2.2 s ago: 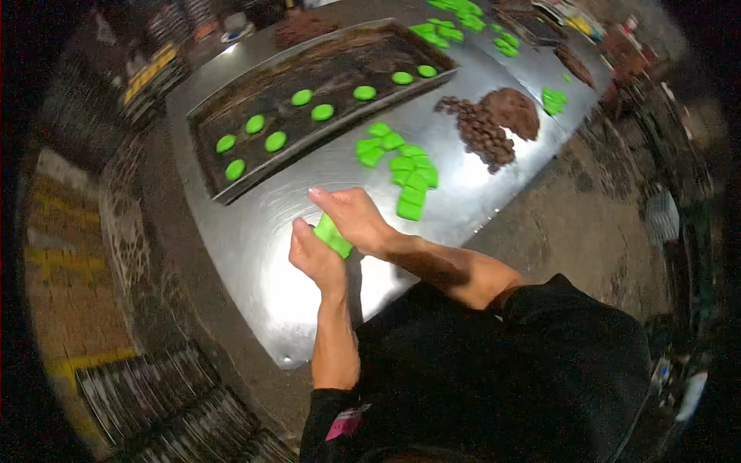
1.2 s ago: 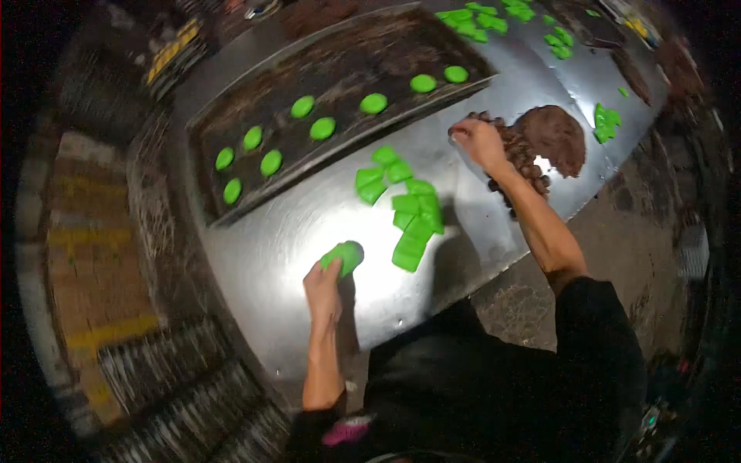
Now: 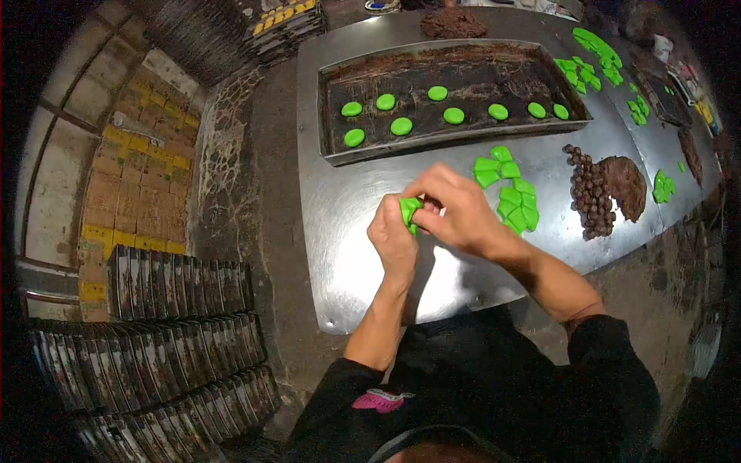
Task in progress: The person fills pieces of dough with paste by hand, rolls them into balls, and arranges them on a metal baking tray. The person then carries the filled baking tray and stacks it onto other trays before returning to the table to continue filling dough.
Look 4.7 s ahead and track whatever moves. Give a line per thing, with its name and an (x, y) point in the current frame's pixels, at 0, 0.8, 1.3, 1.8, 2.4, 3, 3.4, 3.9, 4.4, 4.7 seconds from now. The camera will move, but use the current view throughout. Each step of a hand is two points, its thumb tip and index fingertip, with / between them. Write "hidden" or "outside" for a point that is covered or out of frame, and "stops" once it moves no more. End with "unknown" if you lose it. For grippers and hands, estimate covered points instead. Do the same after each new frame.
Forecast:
green dough piece: (410, 213) (422, 253) (438, 282) (468, 165) (481, 85) stops
green dough piece: (485, 166) (485, 166) (485, 166) (485, 166) (411, 209) (445, 229) (435, 226) (470, 197) (436, 209) (420, 230)
left hand: (388, 199)/(415, 203) (406, 234)/(435, 239) (338, 294)/(344, 289) (483, 194)/(485, 174) (399, 199)/(406, 195) (422, 211)/(433, 227) (435, 223)/(436, 220) (465, 191)/(468, 191) (438, 208)/(436, 195) (414, 240)/(412, 217)
right hand: (417, 212)/(412, 193) (434, 262)/(429, 256) (421, 257)/(416, 231) (471, 269)/(469, 258) (477, 98)/(475, 93) (455, 192)/(451, 216) (517, 196)/(520, 198) (524, 158)/(524, 151) (446, 206)/(443, 200) (433, 237)/(426, 223)

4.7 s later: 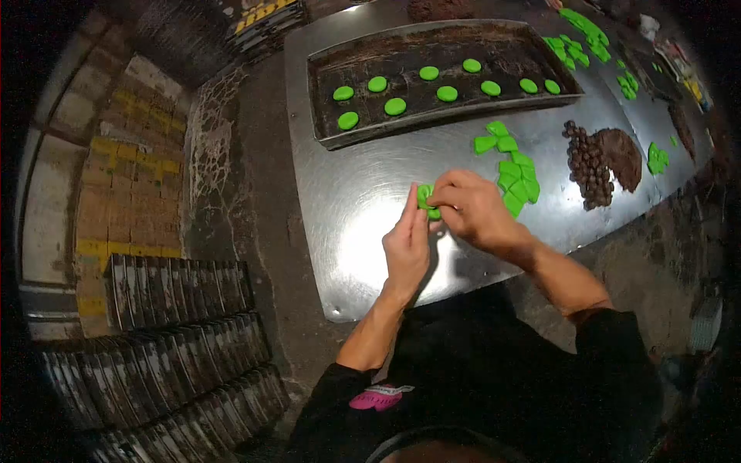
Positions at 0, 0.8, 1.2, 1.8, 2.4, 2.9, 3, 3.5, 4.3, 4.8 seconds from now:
green dough piece: (427, 200) (443, 180) (462, 256) (472, 262) (480, 267) (511, 65) stops
green dough piece: (484, 144) (484, 144) (484, 144) (484, 144) (483, 136) (465, 181) (453, 190) (437, 181) (456, 203) (446, 194)
left hand: (422, 211)/(417, 188) (423, 152)/(446, 164) (427, 253)/(428, 250) (325, 309)/(329, 302) (491, 138)/(492, 130) (460, 163)/(457, 163) (448, 168)/(447, 169) (437, 163)/(436, 163) (454, 197)/(459, 195) (450, 177)/(449, 177)
right hand: (442, 206)/(435, 191) (450, 173)/(444, 161) (466, 267)/(463, 262) (428, 250)/(419, 224) (483, 266)/(476, 249) (515, 64)/(514, 56) (517, 73)/(516, 68) (488, 80)/(489, 71) (475, 220)/(476, 215) (562, 124)/(560, 122)

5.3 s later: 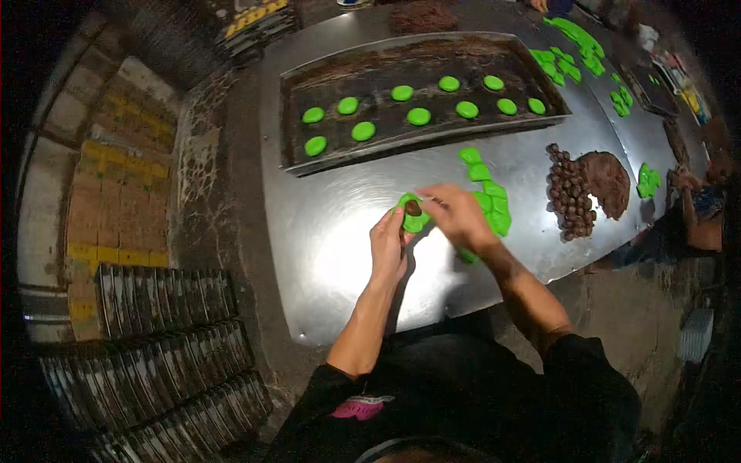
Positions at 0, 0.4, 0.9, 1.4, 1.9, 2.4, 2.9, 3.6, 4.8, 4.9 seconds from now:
green dough piece: (412, 213) (358, 244) (359, 247) (370, 239) (416, 288) (473, 204) (517, 123) (523, 82) stops
green dough piece: (470, 248) (470, 248) (470, 248) (470, 248) (470, 248) (470, 248) (478, 238) (399, 243) (401, 235) (416, 226)
left hand: (400, 208)/(412, 205) (365, 246)/(362, 226) (336, 226)/(368, 229) (345, 217)/(378, 224) (342, 299)/(347, 290) (305, 312)/(312, 305) (473, 240)/(465, 233) (391, 236)/(388, 228) (399, 231)/(401, 228) (412, 223)/(413, 220)
right hand: (426, 204)/(423, 192) (362, 273)/(355, 263) (366, 255)/(361, 239) (372, 242)/(368, 227) (424, 302)/(413, 288) (379, 281)/(371, 259) (521, 130)/(523, 118) (424, 201)/(420, 194) (555, 148)/(554, 133) (553, 148)/(551, 137)

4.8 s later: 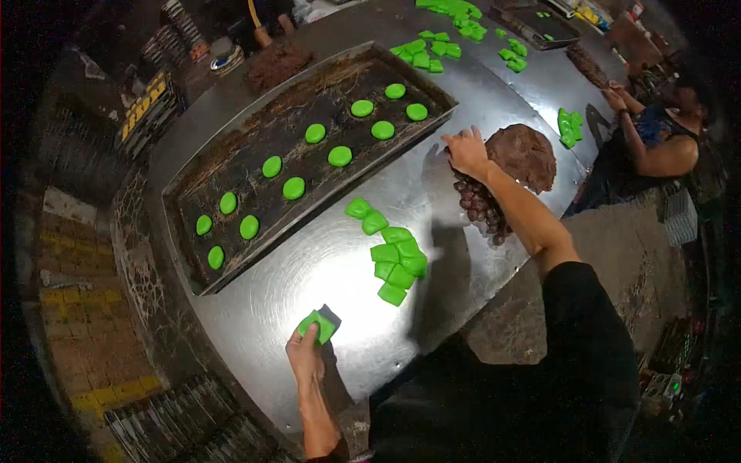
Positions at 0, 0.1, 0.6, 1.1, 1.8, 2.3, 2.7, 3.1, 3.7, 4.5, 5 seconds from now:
green dough piece: (316, 328) (324, 317) (317, 310) (274, 396) (272, 365) (335, 377) (340, 392) (359, 320) (393, 185) (373, 74) (373, 74)
green dough piece: hidden hidden hidden hidden hidden hidden hidden (377, 314) (378, 261) (307, 297) (263, 370)
green dough piece: hidden hidden hidden hidden hidden hidden hidden hidden hidden (337, 310) (330, 335)
brown paste ball: hidden (442, 150) (315, 307) hidden hidden hidden hidden hidden hidden hidden hidden
left hand: (313, 325)/(315, 318) (320, 315)/(321, 308) (302, 316)/(312, 302) (285, 403)/(274, 382) (243, 355)/(275, 339) (327, 376)/(340, 369) (270, 420)/(273, 412) (282, 377)/(285, 368) (381, 270)/(375, 270) (305, 303)/(295, 294) (258, 360)/(254, 350)
right hand: (450, 152)/(444, 135) (447, 154)/(442, 142) (323, 295)/(314, 279) (296, 408)/(273, 406) (288, 362)/(281, 354) (360, 385)/(338, 377) (320, 379)/(305, 365) (331, 375)/(311, 356) (395, 180)/(391, 169) (308, 290)/(292, 262) (326, 330)/(312, 306)

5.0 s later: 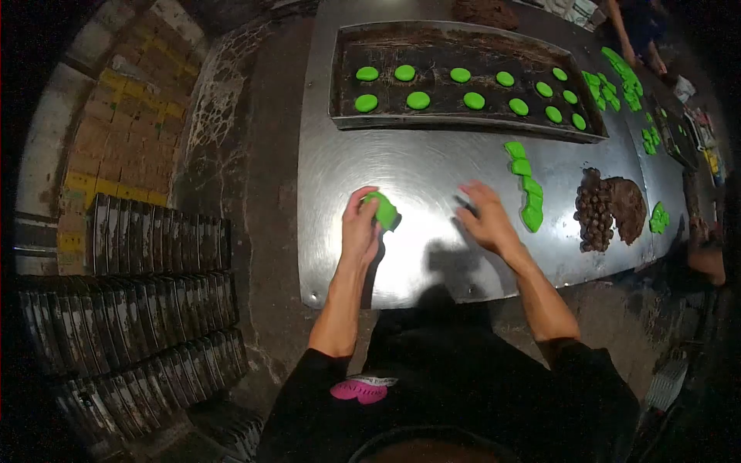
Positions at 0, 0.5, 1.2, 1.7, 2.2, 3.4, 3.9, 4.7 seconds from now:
green dough piece: (381, 210) (385, 226) (510, 242) (528, 225) (454, 227) (404, 206) (437, 284) hidden
green dough piece: (437, 228) (416, 245) (416, 245) (416, 245) (416, 245) (416, 245) (415, 253) (347, 272)
brown paste ball: hidden hidden hidden (573, 231) (455, 225) hidden hidden hidden
left hand: (375, 200)/(375, 189) (374, 200)/(379, 193) (507, 234)/(508, 230) (524, 219)/(525, 216) (456, 226)/(454, 206) (387, 183)/(412, 192) (413, 261)/(409, 253) (341, 267)/(345, 258)
right hand: (460, 213)/(464, 185) (392, 209)/(391, 196) (545, 255)/(551, 249) (574, 237)/(575, 231) (466, 224)/(465, 208) (413, 228)/(405, 212) (443, 293)/(440, 286) (419, 256)/(424, 234)

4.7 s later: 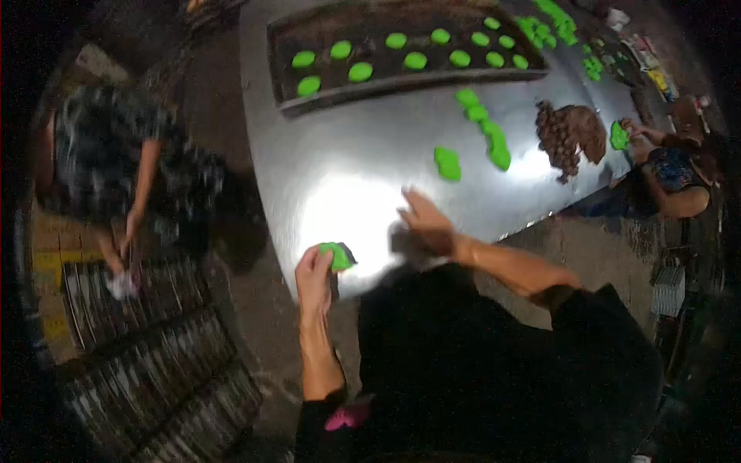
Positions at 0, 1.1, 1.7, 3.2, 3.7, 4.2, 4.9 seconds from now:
green dough piece: (336, 256) (401, 147) (430, 163) (411, 168) (412, 170) (436, 124) (360, 205)
left hand: (330, 251)/(330, 241) (399, 135)/(394, 138) (402, 152)/(423, 165) (414, 165)/(411, 151) (386, 153)/(404, 148) (400, 103)/(431, 116) (333, 182)/(373, 186)
right hand: (402, 220)/(401, 197) (428, 46)/(423, 49) (442, 149)/(442, 161) (433, 165)/(425, 150) (431, 151)/(423, 134) (447, 120)/(443, 108) (378, 222)/(364, 212)

